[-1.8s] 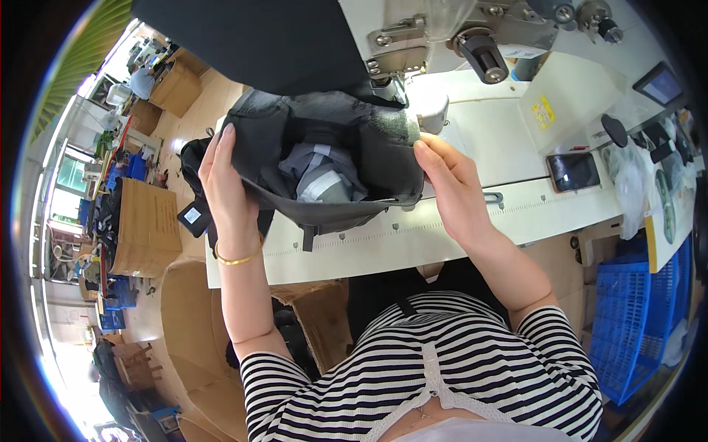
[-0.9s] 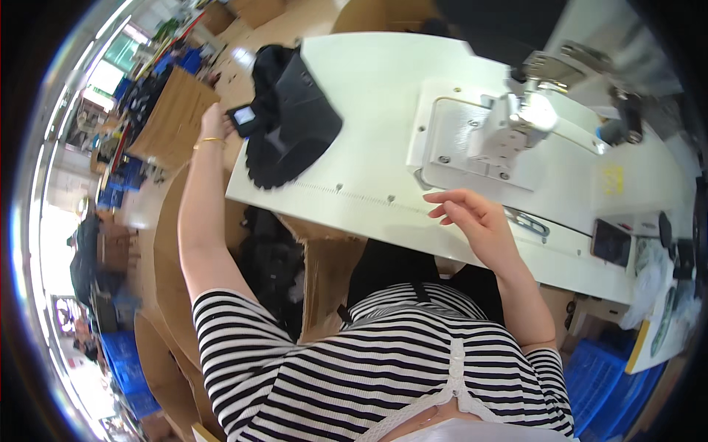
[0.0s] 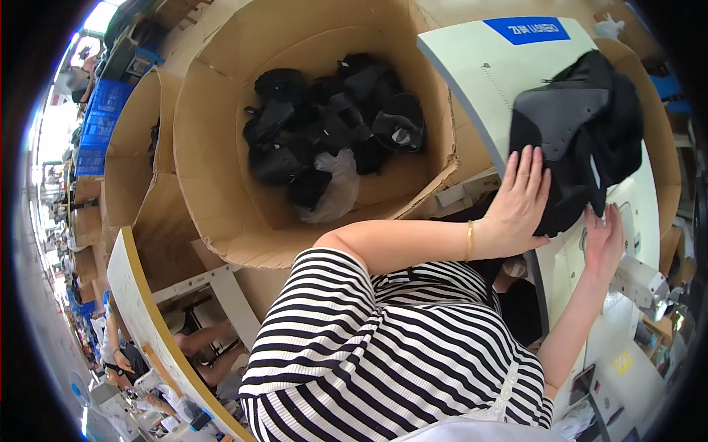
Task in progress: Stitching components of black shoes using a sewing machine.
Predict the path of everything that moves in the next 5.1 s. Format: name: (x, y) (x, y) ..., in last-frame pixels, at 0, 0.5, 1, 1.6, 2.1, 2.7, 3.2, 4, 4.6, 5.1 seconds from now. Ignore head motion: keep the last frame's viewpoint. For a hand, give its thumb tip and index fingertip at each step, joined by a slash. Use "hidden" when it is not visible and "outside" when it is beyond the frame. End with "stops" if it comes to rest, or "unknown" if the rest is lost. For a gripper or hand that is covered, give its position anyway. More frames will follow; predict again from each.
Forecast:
black shoe upper with grey lining: (575, 138) (559, 165) (552, 190) (629, 233) (655, 272) (666, 280) (670, 287) (666, 285) (673, 281) (677, 273)
left hand: (546, 240)/(547, 171) (529, 284)/(528, 212) (538, 241)/(552, 215) (567, 270)/(581, 249) (591, 250)/(617, 237) (634, 246)/(649, 240) (643, 256)/(654, 251) (644, 243)/(652, 236) (655, 249)/(655, 254) (653, 261)/(658, 258)
right hand: (617, 209)/(609, 200) (625, 223)/(616, 222) (606, 245)/(602, 208) (634, 253)/(633, 228) (620, 312)/(621, 300) (635, 310)/(632, 298) (638, 315)/(632, 303) (636, 318)/(632, 299) (648, 310)/(640, 295) (652, 306)/(646, 295)

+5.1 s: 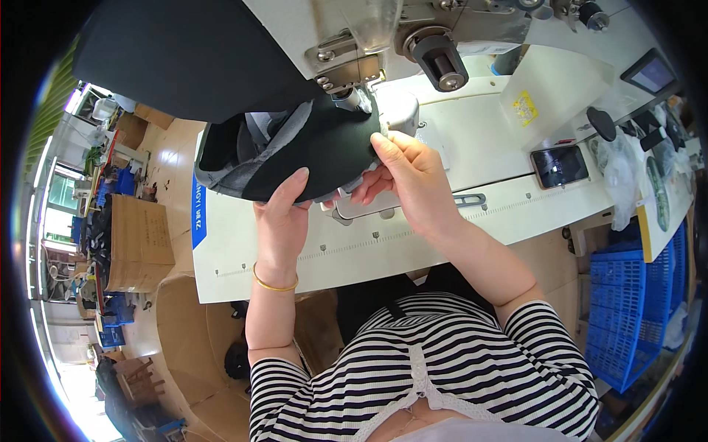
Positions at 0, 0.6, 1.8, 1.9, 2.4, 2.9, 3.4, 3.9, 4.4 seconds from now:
black shoe upper with grey lining: (285, 149) (280, 156) (292, 189) (292, 191) (291, 186) (288, 182) (292, 176) (291, 180) hidden
left hand: (303, 177)/(311, 153) (323, 165)/(320, 146) (212, 156)/(228, 138) (206, 154)/(224, 140) (195, 170)/(206, 158) (193, 182)/(203, 162) (193, 177)/(209, 158) (206, 162)/(216, 150) (185, 38)/(206, 29)
right hand: (380, 137)/(362, 158) (380, 134)/(368, 159) (371, 166)/(355, 180) (373, 163)/(359, 181) (378, 158)/(375, 179) (382, 150)/(368, 167) (388, 152)/(377, 158) (386, 172)/(370, 158) (397, 220)/(380, 210)

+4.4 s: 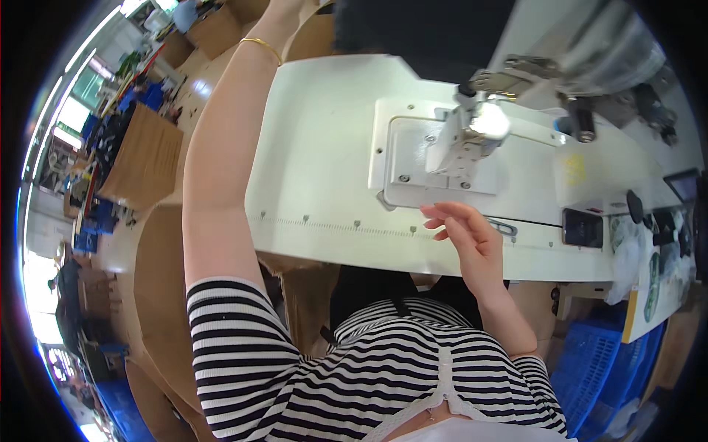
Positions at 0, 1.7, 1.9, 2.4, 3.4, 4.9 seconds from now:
black shoe upper with grey lining: hidden (209, 253) (209, 253) (226, 251) (176, 302) (360, 197)
black shoe upper with grey lining: hidden (213, 268) (224, 271) (246, 274) (154, 392) (211, 145)
left hand: outside (320, 266)/(317, 261) (316, 271)/(312, 271) (328, 266)/(316, 261) (212, 350)/(202, 342) (240, 189)/(219, 175)
right hand: (452, 222)/(438, 206) (228, 236)/(212, 223) (226, 238)/(212, 223) (224, 239)/(211, 224) (192, 255)/(188, 216) (449, 235)/(436, 212)

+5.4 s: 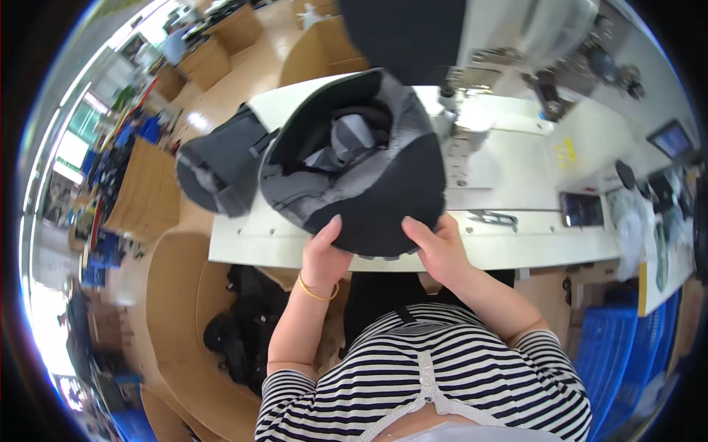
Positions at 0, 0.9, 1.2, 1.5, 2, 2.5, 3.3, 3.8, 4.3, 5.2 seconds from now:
black shoe upper with grey lining: (354, 164) (362, 156) (358, 155) (358, 153) (354, 146) (353, 133) (345, 142) (346, 157) (346, 162) (329, 170)
left hand: (334, 221)/(345, 200) (360, 173)/(356, 144) (360, 170)/(356, 139) (364, 177)/(364, 145) (363, 166)/(362, 135) (375, 150)/(373, 126) (403, 144)/(397, 128) (440, 151)/(442, 142) (298, 112)/(315, 105) (252, 118)/(271, 102)
right hand: (406, 221)/(398, 207) (450, 155)/(437, 164) (452, 157)/(435, 162) (452, 169)/(432, 179) (448, 169)/(426, 174) (451, 147)/(432, 158) (455, 139)/(439, 149) (457, 141)/(444, 150) (429, 162)/(410, 167) (452, 172)/(432, 173)

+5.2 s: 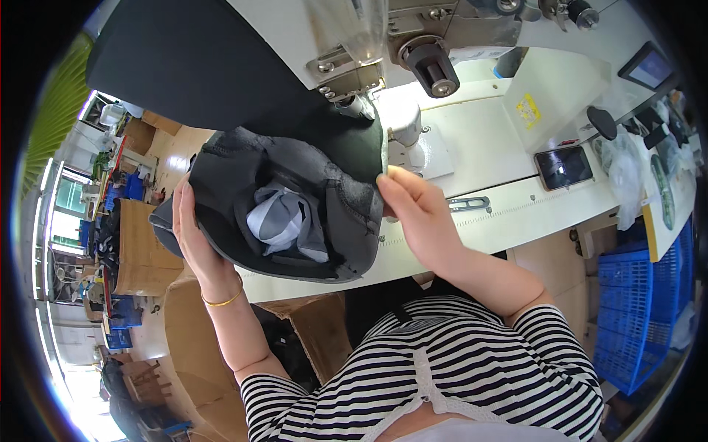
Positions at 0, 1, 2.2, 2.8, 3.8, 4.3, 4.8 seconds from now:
black shoe upper with grey lining: (288, 197) (293, 192) (291, 178) (152, 73) hidden hidden hidden
black shoe upper with grey lining: (164, 223) (164, 223) (164, 223) (164, 223) (270, 225) (299, 208) (290, 189)
left hand: (182, 191)/(195, 168) (180, 202)/(188, 173) (194, 166)/(199, 146) (153, 97)/(147, 83) (259, 245)/(253, 230) (313, 259)/(309, 229) (292, 214)/(289, 181)
right hand: (384, 182)/(364, 188) (390, 176)/(372, 170) (389, 161)/(393, 184) (395, 204)/(377, 204) (335, 226)/(331, 216) (379, 205)/(372, 202) (391, 182)/(382, 193)

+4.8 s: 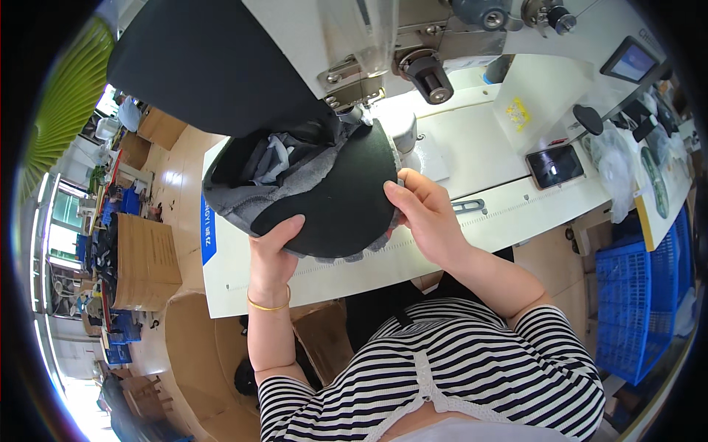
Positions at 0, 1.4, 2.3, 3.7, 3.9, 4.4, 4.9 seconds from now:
black shoe upper with grey lining: (303, 190) (317, 179) (314, 160) (315, 187) (316, 186) (307, 199) (313, 200)
left hand: (297, 220)/(294, 189) (292, 228)/(288, 181) (299, 191)/(288, 156) (401, 253)/(408, 226) (200, 221)/(214, 187) (223, 175)/(225, 160) (211, 188)/(210, 171)
right hand: (391, 186)/(383, 197) (386, 196)/(371, 206) (379, 153)/(365, 167) (393, 151)/(376, 164) (375, 172)/(359, 186) (376, 178)/(361, 192) (385, 178)/(369, 190)

